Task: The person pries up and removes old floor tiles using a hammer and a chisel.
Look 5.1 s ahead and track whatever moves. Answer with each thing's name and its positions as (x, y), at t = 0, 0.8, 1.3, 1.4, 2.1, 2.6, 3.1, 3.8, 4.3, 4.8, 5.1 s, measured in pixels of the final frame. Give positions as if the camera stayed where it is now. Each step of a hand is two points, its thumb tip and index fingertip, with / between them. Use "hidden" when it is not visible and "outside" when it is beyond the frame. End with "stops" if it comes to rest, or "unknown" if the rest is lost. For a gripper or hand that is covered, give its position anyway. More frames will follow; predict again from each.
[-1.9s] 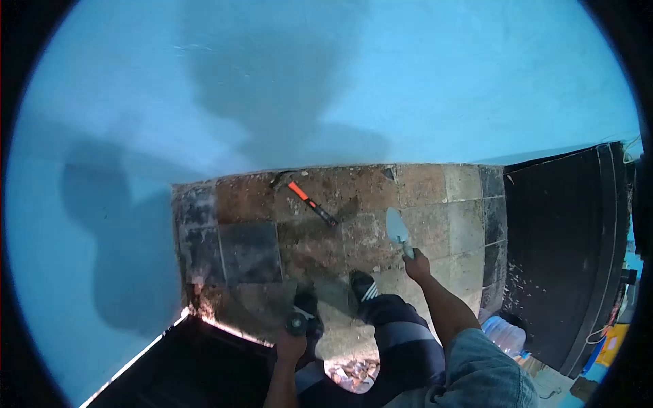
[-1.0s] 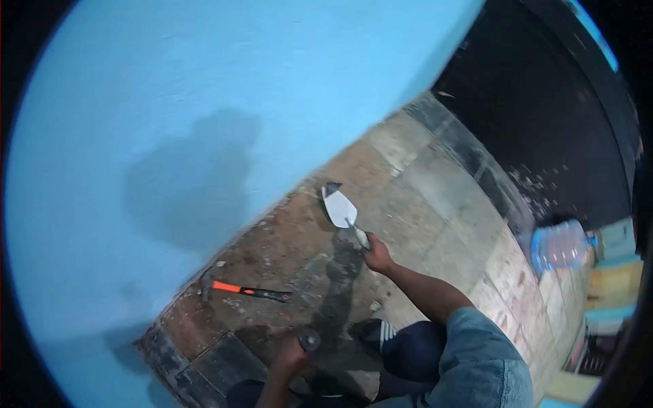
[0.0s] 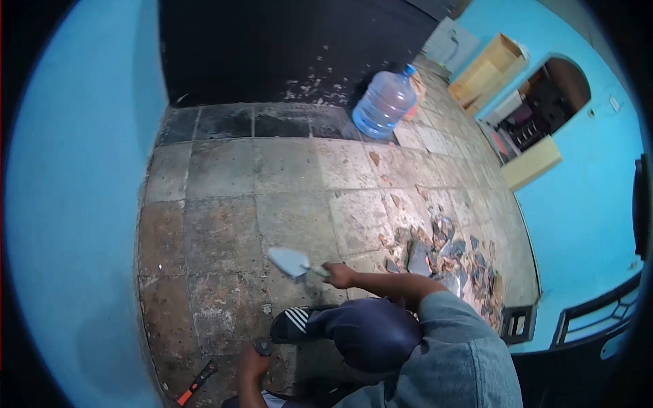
claw hammer with orange and black handle: (194, 387) (194, 387) (194, 387) (187, 389) (197, 374) (228, 351) (241, 347) (240, 347) (243, 345) (230, 338) (158, 314)
steel chisel with round hand guard: (261, 350) (253, 398) outside outside (266, 403) (250, 398) (249, 397) (220, 397) (209, 401) outside outside
pointed trowel with pale handle: (300, 265) (165, 298) stops
left hand: (269, 352)/(265, 346) (263, 386)/(249, 377) (292, 401)/(267, 397) (289, 406)/(267, 402) (278, 393)/(265, 388) (261, 385)/(242, 387) (259, 382)/(238, 386) (227, 385)/(210, 387) (211, 392)/(196, 394) (206, 401)/(197, 407) (204, 402)/(194, 407)
right hand: (323, 281)/(322, 268) (181, 335)/(170, 330) (203, 381)/(188, 379) (202, 380)/(188, 381) (207, 368)/(200, 369) (242, 352)/(231, 354) (247, 355)/(246, 354) (244, 354)/(245, 354) (245, 353)/(246, 352) (233, 350)/(231, 347) (161, 336)/(162, 332)

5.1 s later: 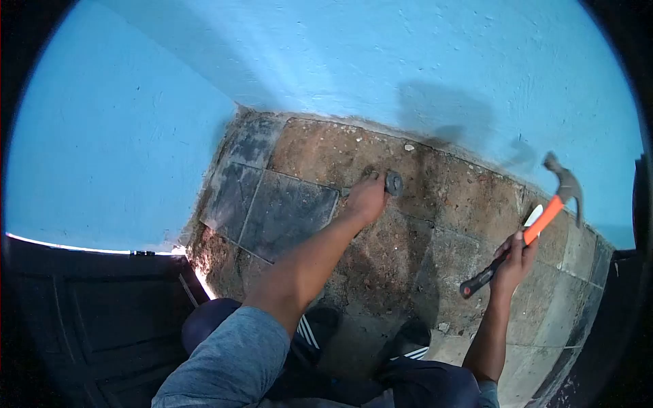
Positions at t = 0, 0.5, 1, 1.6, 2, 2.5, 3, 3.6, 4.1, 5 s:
claw hammer with orange and black handle: (531, 234) (450, 227) (428, 225) (445, 270) (448, 268) (451, 271) (490, 277) (494, 280) (441, 282) (493, 293)
steel chisel with round hand guard: (369, 188) (366, 189) (366, 187) (372, 206) (381, 224) (370, 213) (372, 211) (372, 209) (384, 234) (366, 229)
left hand: (384, 195)/(379, 174) (382, 195)/(377, 183) (384, 195)/(381, 187) (382, 222)/(386, 208) (388, 250)/(401, 232) (380, 231)/(387, 216) (382, 224)/(385, 215) (380, 221)/(384, 213) (396, 248)/(401, 235) (377, 241)/(381, 230)
right hand: (521, 231)/(520, 231) (441, 232)/(444, 227) (423, 232)/(430, 232) (440, 271)/(438, 269) (442, 270)/(440, 267) (444, 273)/(443, 268) (480, 273)/(480, 272) (478, 275)/(478, 277) (431, 285)/(434, 282) (488, 287)/(482, 290)

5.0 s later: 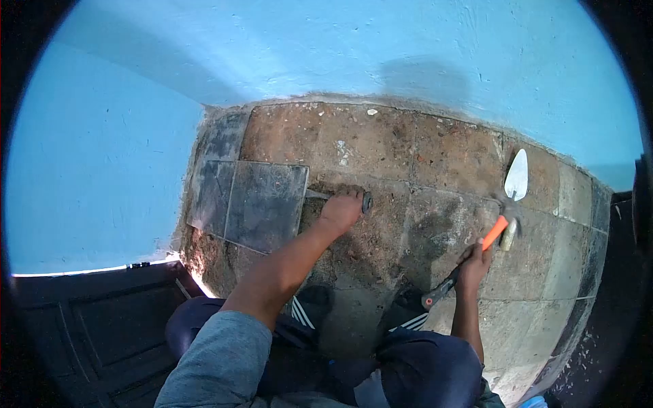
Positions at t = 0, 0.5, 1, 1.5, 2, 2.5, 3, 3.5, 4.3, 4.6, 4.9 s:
claw hammer with orange and black handle: (483, 245) (433, 245) (396, 253) (427, 255) (446, 252) (457, 258) (448, 237) (423, 172) (246, 65) (255, 53) (291, 96)
steel chisel with round hand guard: (340, 199) (340, 197) (339, 197) (346, 223) (341, 188) (262, 135) (258, 142) (269, 134) (274, 123) (272, 124) (267, 124)
left hand: (353, 209)/(356, 198) (351, 205)/(355, 192) (352, 209)/(351, 197) (366, 237)/(366, 221) (354, 192)/(347, 180) (262, 114)/(261, 124) (256, 126)/(254, 134) (275, 115)/(267, 125) (278, 125)/(275, 122) (277, 118)/(274, 118) (274, 119)/(270, 119)
right hand: (478, 240)/(472, 244) (426, 246)/(425, 249) (388, 254)/(387, 255) (420, 254)/(420, 255) (438, 251)/(438, 250) (449, 260)/(449, 260) (441, 239)/(443, 242) (416, 178)/(420, 180) (244, 73)/(244, 56) (256, 61)/(246, 39) (295, 101)/(284, 83)

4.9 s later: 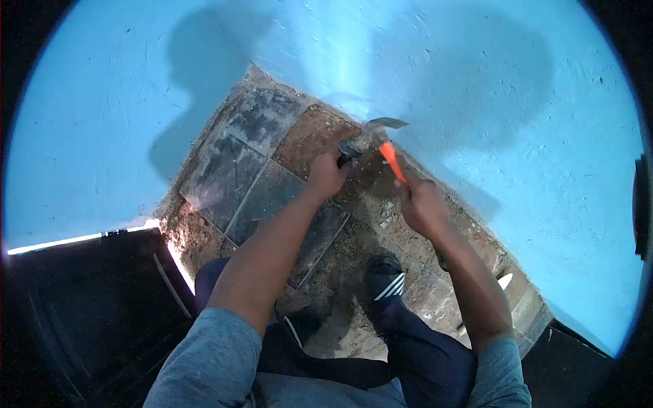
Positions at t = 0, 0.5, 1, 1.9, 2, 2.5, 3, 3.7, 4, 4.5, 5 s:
claw hammer with orange and black handle: (402, 178) (397, 172) (433, 152) (434, 244) (441, 251) (492, 213) (446, 230) (460, 274) (471, 274) (505, 279) (475, 267)
steel chisel with round hand guard: (341, 161) (347, 160) (350, 156) (362, 170) (369, 173) (370, 176) (379, 196) (389, 223) stops
left hand: (353, 164)/(346, 156) (353, 164)/(348, 155) (359, 158)/(351, 146) (376, 171)/(367, 163) (381, 176)/(370, 168) (381, 181)/(372, 172) (386, 201)/(379, 194) (403, 235)/(408, 222) (404, 231)/(409, 220) (399, 229)/(405, 218) (402, 229)/(401, 222)
right hand: (403, 188)/(401, 155) (402, 176)/(402, 147) (428, 158)/(435, 119) (426, 242)/(432, 230) (432, 248)/(437, 240) (482, 211)/(501, 182) (442, 230)/(450, 210) (458, 271)/(467, 256) (469, 271)/(477, 260) (504, 279)/(499, 277) (475, 263)/(468, 265)

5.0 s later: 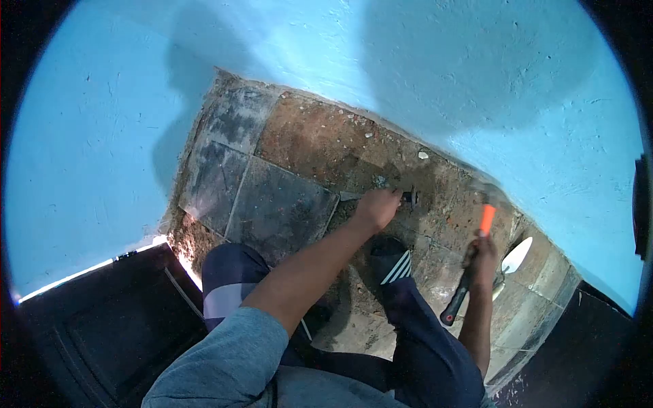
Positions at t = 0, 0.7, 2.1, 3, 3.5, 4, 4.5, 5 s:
claw hammer with orange and black handle: (483, 238) (507, 247) (447, 243) (464, 243) (461, 237) (452, 232) (457, 233) (430, 216)
steel chisel with round hand guard: (380, 197) (378, 195) (379, 195) (365, 193) (348, 234) (341, 184) (341, 185) (350, 194)
broken dark tile corner piece: hidden hidden (326, 204) (322, 203) (316, 224) (308, 248) stops
left hand: (395, 204)/(393, 197) (393, 202)/(390, 199) (392, 200)/(390, 198) (371, 199)/(374, 185) (359, 241)/(353, 225) (353, 189)/(345, 176) (351, 192)/(344, 177) (361, 203)/(352, 189)
right hand: (482, 232)/(475, 235) (505, 236)/(503, 239) (444, 234)/(444, 242) (459, 233)/(457, 238) (455, 225)/(454, 231) (447, 222)/(444, 226) (450, 230)/(450, 233) (421, 210)/(424, 213)

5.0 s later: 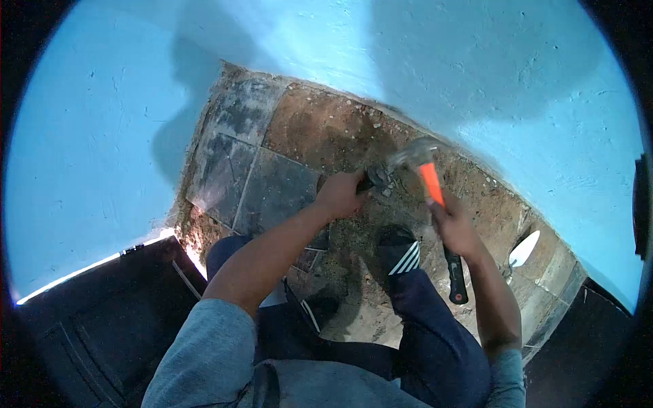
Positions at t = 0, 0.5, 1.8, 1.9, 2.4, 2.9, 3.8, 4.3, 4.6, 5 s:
claw hammer with orange and black handle: (439, 206) (461, 211) (461, 277) (453, 277) (437, 278) (442, 278) (434, 254) (440, 264) stops
steel chisel with round hand guard: (359, 185) (358, 185) (351, 190) (350, 191) (358, 201) (354, 195) (356, 200) (354, 206) (353, 204) (351, 195)
left hand: (370, 194)/(361, 179) (369, 194)/(359, 181) (364, 195)/(364, 193) (364, 201)/(366, 200) (383, 211)/(378, 194) (380, 199)/(371, 188) (373, 209)/(372, 198) (375, 216)/(377, 201) (379, 219)/(376, 203) (376, 201)/(371, 193)
right hand: (431, 201)/(434, 203) (455, 200)/(453, 208) (460, 269)/(455, 272) (453, 267)/(449, 266) (445, 274)/(436, 273) (440, 275)/(434, 277) (429, 250)/(424, 258) (436, 257)/(434, 263) stops

